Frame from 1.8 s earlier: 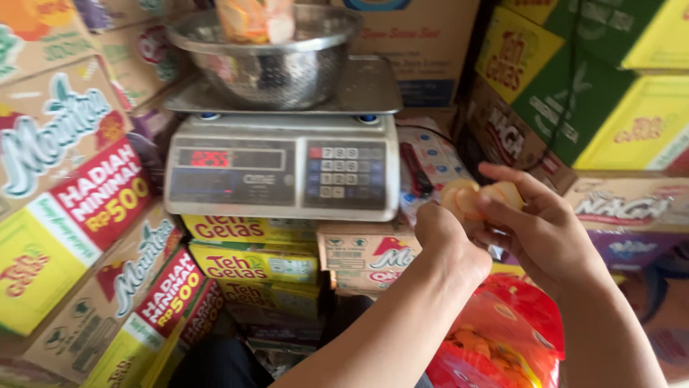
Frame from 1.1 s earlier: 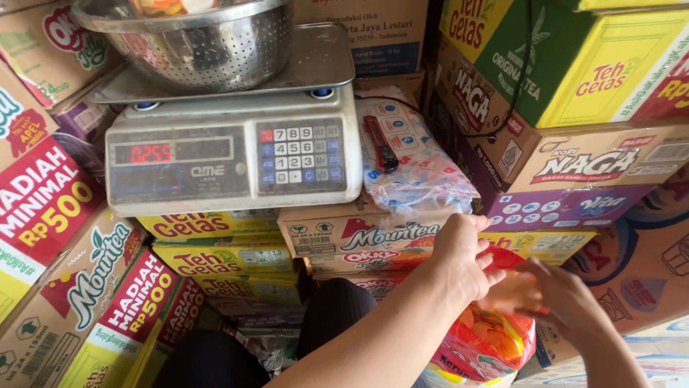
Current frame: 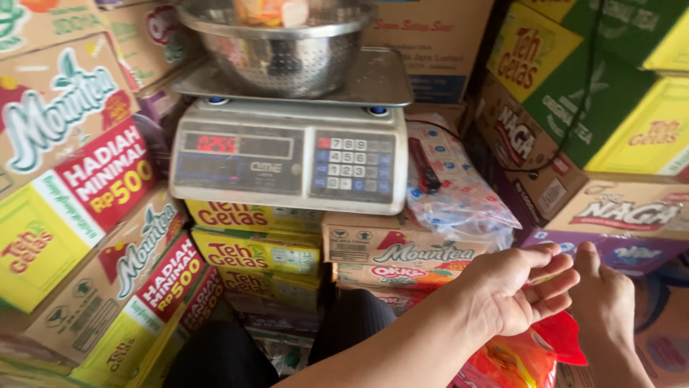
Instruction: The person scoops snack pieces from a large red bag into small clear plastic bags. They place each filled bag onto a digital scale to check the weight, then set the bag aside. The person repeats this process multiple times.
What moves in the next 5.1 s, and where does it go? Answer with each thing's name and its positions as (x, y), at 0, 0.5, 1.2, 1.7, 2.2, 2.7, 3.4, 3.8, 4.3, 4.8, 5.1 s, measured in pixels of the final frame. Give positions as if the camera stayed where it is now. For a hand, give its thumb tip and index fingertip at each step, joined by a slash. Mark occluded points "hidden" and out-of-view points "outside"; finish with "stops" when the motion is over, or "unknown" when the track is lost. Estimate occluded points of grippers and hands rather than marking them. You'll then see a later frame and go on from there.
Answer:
clear plastic bag filled with snack pieces: (271, 12) (271, 12) (271, 12) outside outside outside (414, 362) (400, 374) (417, 379) outside (426, 386)
left hand: (547, 252)/(557, 253) (409, 149)/(426, 173) (283, 3)/(298, 23) outside outside unknown
right hand: (587, 249)/(571, 283) (439, 181)/(441, 160) outside/(309, 40) outside outside unknown

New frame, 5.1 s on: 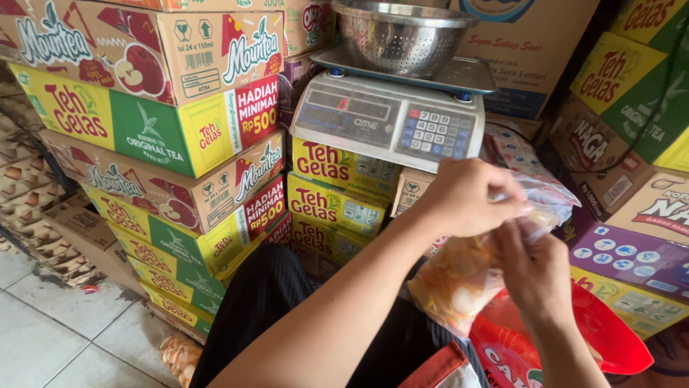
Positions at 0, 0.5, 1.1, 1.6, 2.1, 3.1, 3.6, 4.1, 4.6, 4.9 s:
clear plastic bag filled with snack pieces: (461, 278) (466, 276) (457, 275) (464, 274) (453, 272) (443, 233) (430, 237) (420, 236) (415, 261) (414, 257)
left hand: (533, 215)/(528, 198) (512, 287)/(507, 249) (497, 246)/(491, 229) (489, 209)/(487, 207) (511, 212)/(504, 201) (464, 252)/(454, 226) (446, 251)/(451, 226) (443, 256)/(440, 231) (464, 216)/(462, 226) (451, 200)/(447, 218)
right hand: (500, 223)/(488, 234) (540, 182)/(517, 202) (532, 187)/(500, 184) (533, 191)/(499, 185) (488, 233)/(469, 230) (465, 197)/(446, 225) (442, 220)/(435, 249) (435, 210)/(429, 235) (484, 157)/(471, 177) (487, 182)/(498, 142)

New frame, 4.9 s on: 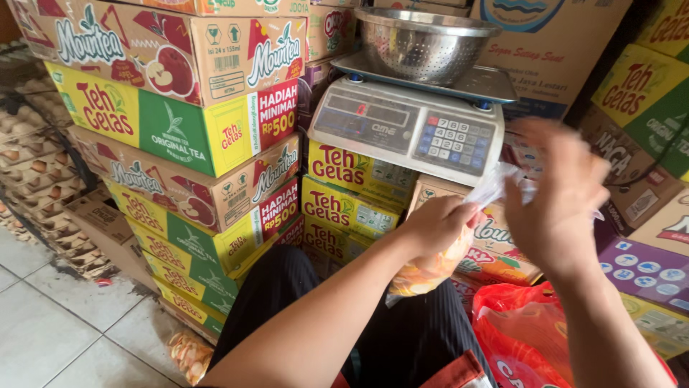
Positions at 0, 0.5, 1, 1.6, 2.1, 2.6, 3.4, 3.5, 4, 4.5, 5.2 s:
clear plastic bag filled with snack pieces: (433, 263) (435, 258) (461, 245) (563, 269) (517, 262) (485, 230) (465, 273) (467, 277) (480, 293) (479, 298) (473, 287)
left hand: (472, 207)/(466, 225) (488, 227)/(485, 225) (495, 207)/(501, 210) (478, 190)/(482, 192) (452, 201)/(447, 217) (465, 211)/(463, 214) (509, 227)/(510, 220) (508, 235)/(506, 227) (525, 235)/(520, 227) (519, 237)/(522, 228) (501, 220)/(508, 217)
right hand: (512, 191)/(524, 151) (502, 227)/(501, 219) (538, 212)/(515, 218) (489, 214)/(479, 204) (454, 228)/(451, 223) (459, 232)/(457, 226) (528, 228)/(512, 235) (533, 229)/(516, 235) (539, 228)/(531, 233) (520, 238)/(530, 236) (526, 242)/(516, 232)

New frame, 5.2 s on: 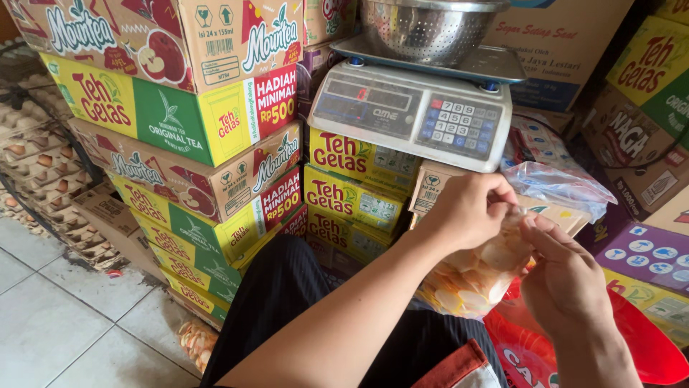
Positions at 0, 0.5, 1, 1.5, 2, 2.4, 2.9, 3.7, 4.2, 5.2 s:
clear plastic bag filled with snack pieces: (476, 272) (477, 272) (477, 276) (475, 279) (474, 267) (470, 261) (471, 257) (474, 264) (473, 261) (476, 258)
left hand: (505, 202)/(513, 199) (516, 218)/(514, 216) (515, 222)/(512, 205) (519, 217)/(541, 170) (504, 206)/(514, 190) (505, 185)/(508, 192) (510, 183)/(510, 199) (522, 203)/(513, 186) (505, 204)/(502, 191) (503, 186)/(505, 203)
right hand: (531, 224)/(521, 214) (534, 231)/(533, 217) (535, 236)/(533, 221) (519, 231)/(513, 225) (521, 198)/(517, 207) (517, 186)/(513, 190) (517, 179)/(507, 194) (545, 169)/(540, 197) (507, 186)/(513, 212) (525, 163)/(534, 187)

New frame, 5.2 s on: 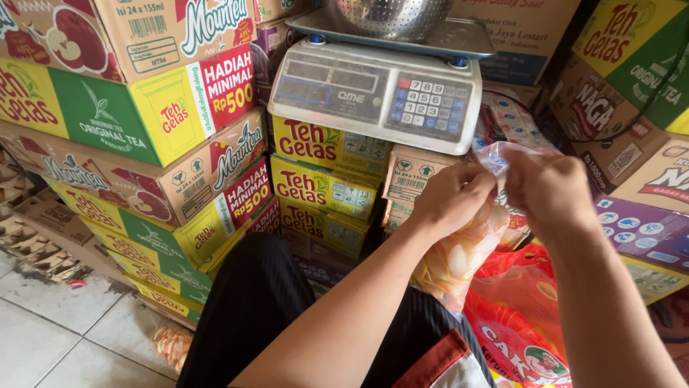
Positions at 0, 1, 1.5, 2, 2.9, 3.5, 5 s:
clear plastic bag filled with snack pieces: (461, 250) (337, 220) (210, 204) (156, 264) outside stops
left hand: (489, 177)/(491, 194) (269, 129)/(286, 142) (52, 140)/(75, 145) outside (140, 209)/(145, 206) (263, 97)/(263, 91) (513, 161)/(530, 142)
right hand: (511, 150)/(522, 177) (285, 155)/(276, 148) (164, 259)/(178, 195) (80, 289)/(104, 243) (157, 224)/(158, 219) (275, 118)/(268, 115) (553, 198)/(557, 190)

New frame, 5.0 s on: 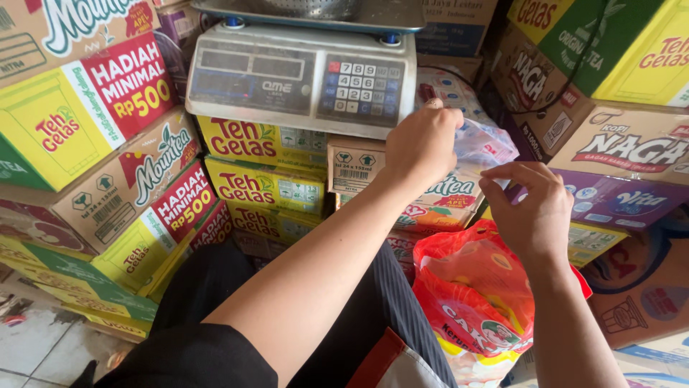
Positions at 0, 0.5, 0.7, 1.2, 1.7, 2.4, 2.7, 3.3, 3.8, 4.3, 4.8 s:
empty clear plastic bag: (481, 143) (472, 133) (471, 132) (477, 161) (428, 151) (410, 180) (413, 184) (433, 189) (433, 270) (443, 304) (441, 320)
left hand: (443, 148)/(458, 126) (446, 135)/(463, 111) (443, 133)/(460, 107) (437, 182)/(434, 152) (419, 161)/(424, 159) (344, 148)/(354, 159) (406, 216)/(367, 178) (370, 215)/(385, 216) (408, 262)/(416, 263) (448, 275)/(448, 262) (445, 295)/(449, 292)
right hand: (483, 184)/(487, 174) (470, 153)/(462, 132) (467, 156)/(462, 143) (481, 196)/(496, 189) (422, 185)/(429, 188) (466, 164)/(448, 155) (467, 178)/(450, 172) (444, 212)/(488, 171) (467, 270)/(468, 257) (479, 293)/(470, 280) (488, 306)/(476, 300)

